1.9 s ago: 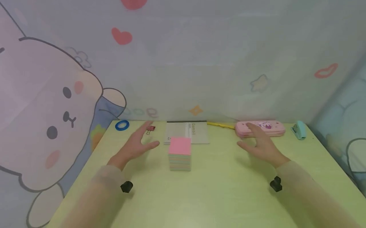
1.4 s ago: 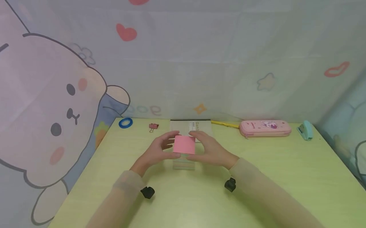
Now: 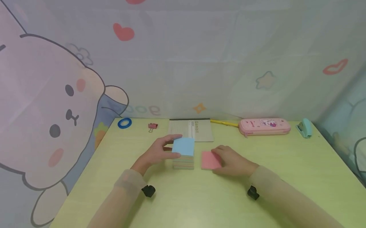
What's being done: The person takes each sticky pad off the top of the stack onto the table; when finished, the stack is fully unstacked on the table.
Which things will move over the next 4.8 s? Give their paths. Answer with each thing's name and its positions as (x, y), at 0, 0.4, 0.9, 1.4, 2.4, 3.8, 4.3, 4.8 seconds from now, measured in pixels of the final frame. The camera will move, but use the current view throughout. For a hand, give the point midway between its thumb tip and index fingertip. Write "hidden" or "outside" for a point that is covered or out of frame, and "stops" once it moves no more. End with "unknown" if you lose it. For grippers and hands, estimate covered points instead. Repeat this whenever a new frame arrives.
blue sticky pad: (184, 146) (184, 146) (184, 146) (184, 146) (205, 147) (225, 161) stops
right hand: (210, 157) (206, 156) (204, 157) (194, 144) (203, 145) (221, 158) (203, 147) (181, 147)

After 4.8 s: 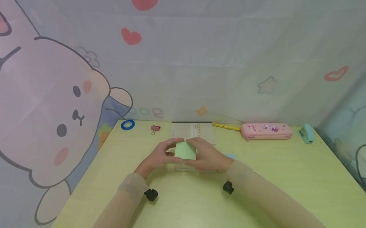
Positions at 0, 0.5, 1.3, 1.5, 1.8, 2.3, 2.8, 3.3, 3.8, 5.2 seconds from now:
green sticky pad: (185, 151) (202, 151) (248, 164) stops
yellow sticky pad: hidden (186, 152) (186, 152) (186, 152) (186, 152) (186, 152) (186, 152) (186, 152) (217, 152) (268, 164)
right hand: (183, 149) (200, 149) (242, 160) (240, 160) (240, 160) (216, 149) (186, 149) (181, 151) (210, 151) (258, 161)

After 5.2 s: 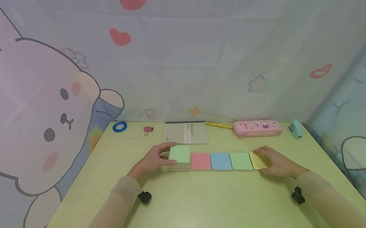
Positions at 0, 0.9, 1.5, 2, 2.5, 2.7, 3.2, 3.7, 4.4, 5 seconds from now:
green sticky pad: (180, 153) (180, 153) (180, 153) (188, 153) (186, 179) (185, 188) (188, 189) (181, 183) stops
right hand: (250, 158) (201, 148) (179, 151) (187, 152) (185, 175) (184, 183) (196, 185) (189, 180) (187, 176) (182, 152)

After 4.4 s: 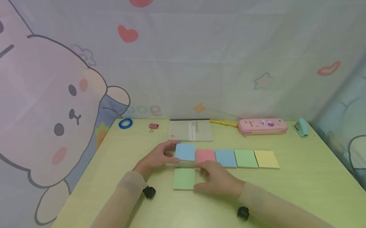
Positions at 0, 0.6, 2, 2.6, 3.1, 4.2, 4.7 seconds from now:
blue sticky pad: (185, 151) (185, 152) (209, 158) (214, 184) (213, 182) (208, 178) (208, 179)
right hand: (192, 172) (187, 149) (206, 157) (212, 179) (217, 177) (212, 175) (206, 163)

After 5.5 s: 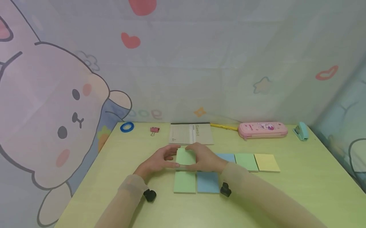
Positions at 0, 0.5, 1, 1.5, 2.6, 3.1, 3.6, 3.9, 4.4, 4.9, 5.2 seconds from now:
green sticky pad: (186, 156) (190, 155) (218, 159) (233, 180) (231, 182) stops
yellow sticky pad: hidden (185, 158) (185, 158) (185, 158) (185, 158) (185, 158) (185, 158) (185, 158) (185, 158) (185, 157) (195, 155)
right hand: (184, 155) (188, 153) (214, 158) (229, 177) (233, 179) (232, 179) (232, 176) (223, 163) (193, 151) (186, 155) (195, 154)

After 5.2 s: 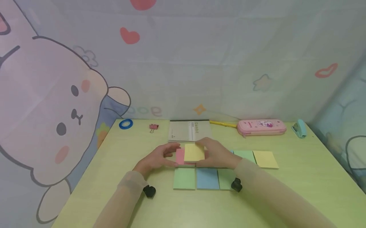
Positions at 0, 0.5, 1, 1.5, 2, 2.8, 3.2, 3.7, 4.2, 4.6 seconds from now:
yellow sticky pad: (194, 152) (237, 164) (259, 179) (260, 182) (260, 182) (256, 178) (256, 175) stops
right hand: (194, 151) (234, 161) (253, 175) (256, 179) (257, 179) (253, 176) (248, 166) (198, 152) (184, 153) (182, 155)

